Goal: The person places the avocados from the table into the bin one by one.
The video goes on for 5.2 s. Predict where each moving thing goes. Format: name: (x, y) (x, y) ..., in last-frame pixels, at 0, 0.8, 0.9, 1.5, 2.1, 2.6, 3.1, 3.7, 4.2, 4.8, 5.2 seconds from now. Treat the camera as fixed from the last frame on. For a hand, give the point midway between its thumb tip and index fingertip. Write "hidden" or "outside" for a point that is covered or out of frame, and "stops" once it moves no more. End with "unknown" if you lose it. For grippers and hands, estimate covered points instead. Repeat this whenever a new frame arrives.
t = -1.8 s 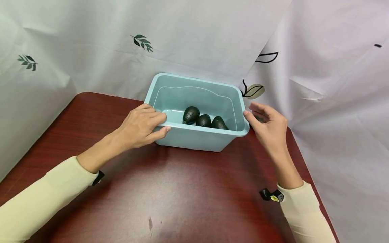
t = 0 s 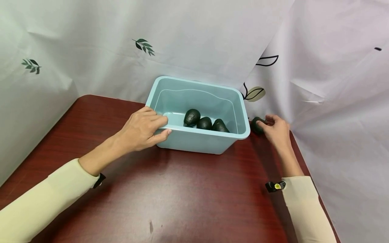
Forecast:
dark green avocado: (258, 126) (259, 125) (258, 124) (256, 123) (254, 124) (252, 124) (253, 124) (255, 121) (255, 116) (256, 110) (258, 106)
right hand: (262, 118) (258, 122) (256, 123) (253, 124) (251, 122) (249, 123) (249, 122) (252, 120) (255, 116) (257, 109) (259, 104)

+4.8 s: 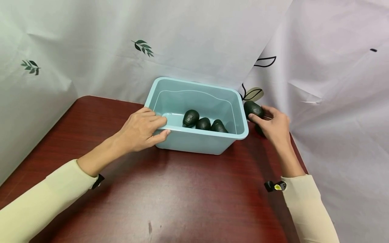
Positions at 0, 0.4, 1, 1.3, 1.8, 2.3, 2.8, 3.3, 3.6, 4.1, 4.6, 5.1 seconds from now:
dark green avocado: (254, 111) (256, 107) (258, 102) (256, 101) (246, 102) (236, 108) (227, 114) (184, 122) stops
right hand: (255, 109) (257, 105) (257, 101) (255, 99) (247, 100) (236, 106) (227, 113) (229, 112) (233, 111) (238, 110) (248, 110) (261, 113)

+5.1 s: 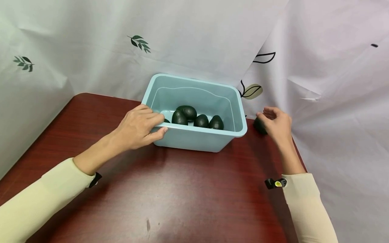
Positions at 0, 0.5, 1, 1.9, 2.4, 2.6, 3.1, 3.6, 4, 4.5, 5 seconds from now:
dark green avocado: (261, 126) (261, 126) (262, 124) (263, 123) (265, 124) (264, 124) (264, 123) (263, 119) (261, 113) (259, 111) (255, 118)
right hand: (260, 110) (268, 116) (266, 121) (265, 121) (266, 123) (266, 123) (267, 122) (264, 118) (263, 111) (260, 110) (257, 110)

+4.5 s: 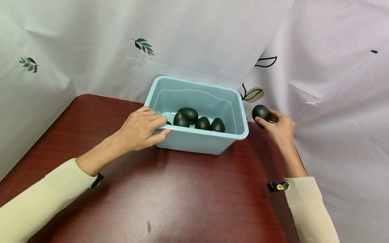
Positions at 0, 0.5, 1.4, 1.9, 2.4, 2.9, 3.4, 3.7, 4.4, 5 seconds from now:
dark green avocado: (261, 114) (257, 121) (250, 133) (252, 132) (256, 124) (257, 114) (258, 104) (253, 101) (235, 108) (222, 123)
right hand: (262, 113) (258, 113) (244, 128) (246, 130) (252, 120) (255, 107) (255, 96) (250, 94) (232, 102) (227, 108)

